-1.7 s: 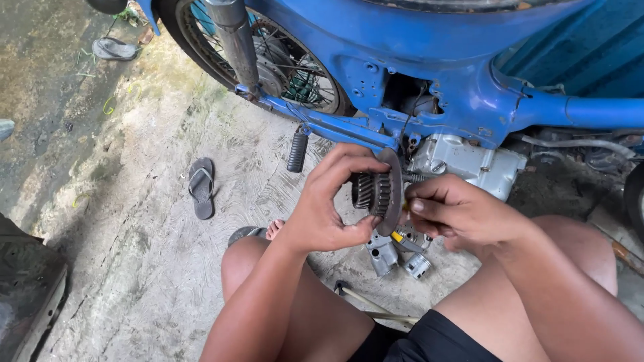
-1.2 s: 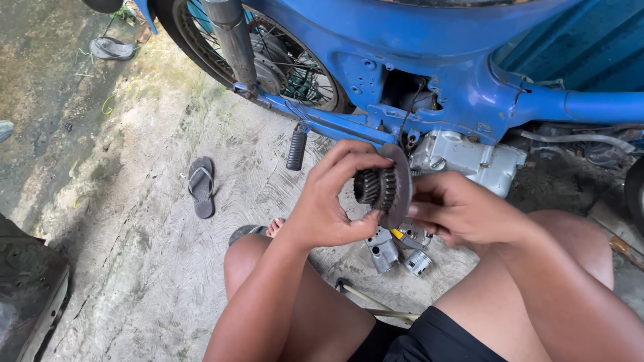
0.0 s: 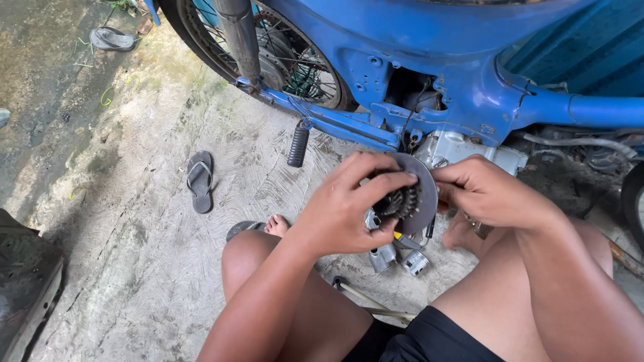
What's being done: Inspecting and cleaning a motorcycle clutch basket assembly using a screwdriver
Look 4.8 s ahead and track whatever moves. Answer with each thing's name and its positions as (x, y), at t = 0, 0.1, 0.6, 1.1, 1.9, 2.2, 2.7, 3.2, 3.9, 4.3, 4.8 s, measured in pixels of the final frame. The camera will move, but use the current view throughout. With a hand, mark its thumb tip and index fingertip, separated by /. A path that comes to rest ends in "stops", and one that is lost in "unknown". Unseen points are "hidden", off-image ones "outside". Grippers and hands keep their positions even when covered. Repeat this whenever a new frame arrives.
metal clutch gear assembly with round plate: (408, 195) (410, 197) (415, 219) (397, 183) (378, 162) (382, 167) (383, 171) (388, 180) (414, 220) (400, 191) (401, 195)
yellow-handled screwdriver: hidden hidden hidden hidden (416, 177) (414, 177) (417, 177) hidden hidden (449, 190) hidden
left hand: (392, 218)/(411, 177) (392, 221)/(415, 181) (398, 247)/(425, 202) (395, 208)/(393, 158) (386, 181)/(363, 143) (391, 184)/(366, 149) (394, 188)/(368, 154) (392, 203)/(384, 160) (401, 246)/(423, 202) (395, 215)/(397, 169) (396, 221)/(405, 173)
right hand: (453, 198)/(429, 209) (449, 203)/(429, 214) (455, 209)/(434, 217) (426, 192)/(428, 193) (410, 171)/(419, 178) (413, 179)/(416, 182) (420, 177)/(421, 181) (426, 199)/(416, 193) (452, 204)/(436, 214) (445, 200)/(438, 184) (421, 229)/(418, 204)

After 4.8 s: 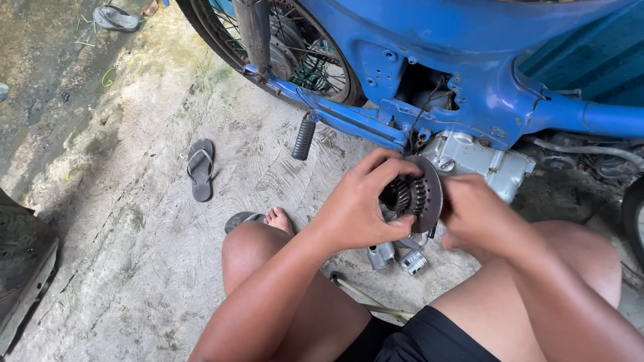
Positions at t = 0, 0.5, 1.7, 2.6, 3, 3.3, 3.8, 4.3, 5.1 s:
metal clutch gear assembly with round plate: (415, 194) (424, 207) (423, 205) (420, 202) (414, 192) (416, 197) (424, 204) (418, 190) (430, 200)
left hand: (407, 219)/(421, 172) (413, 239)/(426, 183) (414, 235)/(423, 180) (412, 226)/(423, 178) (408, 217)/(417, 172) (406, 221)/(421, 180) (415, 228)/(430, 186) (409, 214)/(421, 169) (410, 226)/(438, 189)
right hand: (428, 229)/(426, 205) (443, 223)/(428, 209) (443, 214)/(431, 213) (436, 219)/(437, 233) (439, 210)/(446, 230) (435, 210)/(446, 236) (447, 218)/(437, 225) (461, 207)/(448, 191) (461, 208)/(435, 197)

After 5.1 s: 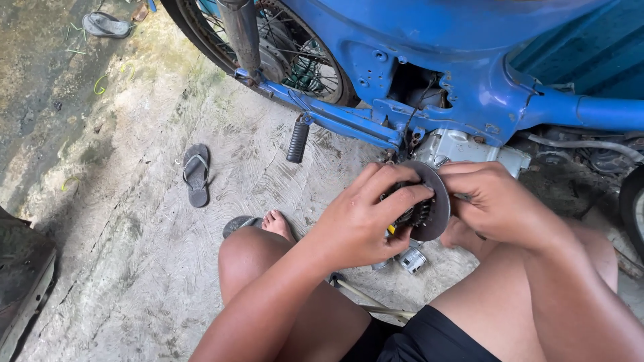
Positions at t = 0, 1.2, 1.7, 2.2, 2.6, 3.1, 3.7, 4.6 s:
metal clutch gear assembly with round plate: (422, 202) (431, 218) (422, 212) (416, 212) (422, 215) (409, 210) (405, 195) (398, 184)
left hand: (403, 229)/(428, 191) (409, 240)/(439, 206) (403, 239)/(425, 194) (400, 241)/(419, 192) (407, 245)/(424, 198) (403, 240)/(414, 188) (400, 199)/(403, 150) (393, 209)/(387, 133)
right hand: (455, 208)/(428, 197) (456, 206)/(433, 206) (447, 240)/(419, 214) (451, 211)/(431, 207) (441, 221)/(420, 219) (436, 218)/(441, 211) (462, 232)/(432, 193) (445, 211)/(432, 197)

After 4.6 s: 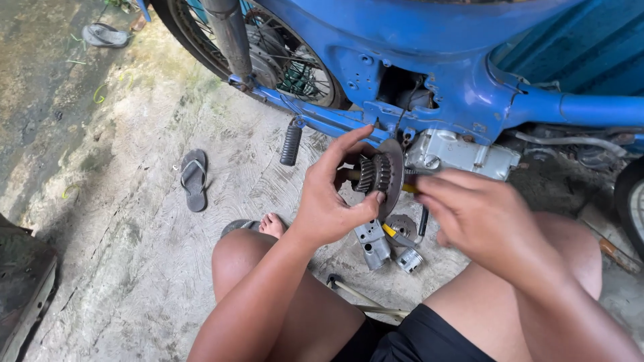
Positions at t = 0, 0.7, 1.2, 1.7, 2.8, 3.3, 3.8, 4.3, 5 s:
metal clutch gear assembly with round plate: (380, 177) (373, 172) (374, 175) (371, 176) (387, 172) (385, 173) (388, 180) (404, 195) (398, 186)
yellow-handled screwdriver: (411, 188) (398, 184) (394, 187) (390, 189) (424, 178) (418, 183) (427, 173) stops
left hand: (376, 202)/(369, 129) (359, 166)/(369, 155) (357, 165)/(370, 160) (348, 156)/(365, 167) (388, 199)/(374, 135) (394, 191)/(378, 137) (388, 204)/(388, 160) (396, 219)/(407, 179) (395, 209)/(400, 169)
right hand: (427, 203)/(415, 190) (422, 188)/(407, 175) (428, 194)/(403, 176) (420, 195)/(398, 178) (434, 191)/(410, 176) (412, 192)/(403, 188) (437, 180)/(421, 168) (450, 194)/(419, 189) (443, 180)/(428, 167)

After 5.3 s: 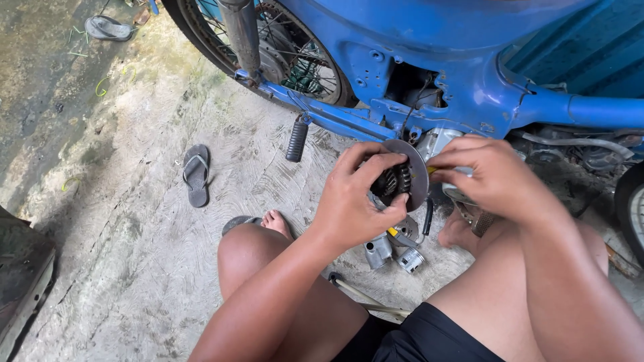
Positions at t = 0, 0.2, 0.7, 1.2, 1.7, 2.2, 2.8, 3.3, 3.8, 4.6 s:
metal clutch gear assembly with round plate: (401, 177) (396, 173) (383, 162) (394, 170) (408, 163) (420, 166) (386, 160) (397, 168) (402, 170) (403, 173)
left hand: (400, 199)/(402, 158) (399, 195)/(397, 154) (388, 175)/(378, 141) (385, 200)/(377, 150) outside (408, 201)/(406, 148) (386, 185)/(364, 156) (397, 192)/(374, 160) (390, 195)/(391, 157) (387, 197)/(393, 162)
right hand: (448, 177)/(429, 166) (448, 182)/(422, 171) (417, 172)/(407, 169) (430, 157)/(418, 160) (436, 163)/(425, 157) (451, 167)/(444, 164) (445, 170)/(435, 154) (448, 167)/(433, 159) (452, 183)/(425, 170) (449, 170)/(433, 159)

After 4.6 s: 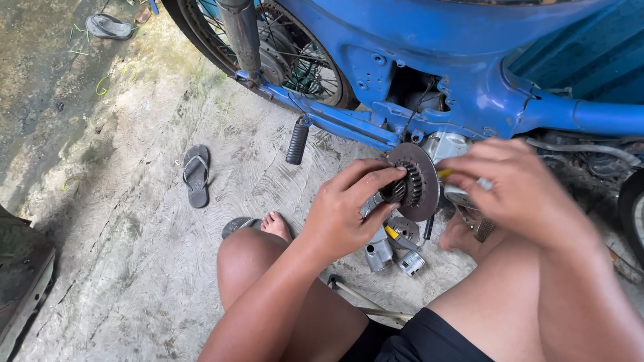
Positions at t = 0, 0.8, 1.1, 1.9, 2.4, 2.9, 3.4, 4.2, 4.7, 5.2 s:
metal clutch gear assembly with round plate: (411, 182) (397, 171) (398, 172) (407, 191) (413, 214) (411, 209) (410, 205) (414, 212) (414, 199) (398, 187)
yellow-handled screwdriver: (445, 173) (435, 171) (437, 169) (438, 184) (440, 190) (443, 196) (446, 202) (457, 204) (453, 203) (425, 198)
left hand: (393, 206)/(401, 171) (387, 196)/(386, 159) (387, 197)/(386, 161) (386, 211)/(400, 180) (388, 232)/(401, 195) (390, 230)/(397, 186) (392, 228)/(398, 184) (394, 233)/(402, 189) (391, 221)/(403, 183) (380, 210)/(385, 175)
right hand: (455, 179)/(439, 168) (440, 178)/(430, 167) (441, 176)/(432, 165) (450, 189)/(430, 177) (441, 212)/(446, 227) (451, 209)/(448, 216) (460, 206)/(440, 207) (468, 213)/(450, 205) (449, 221)/(421, 211) (427, 209)/(418, 217)

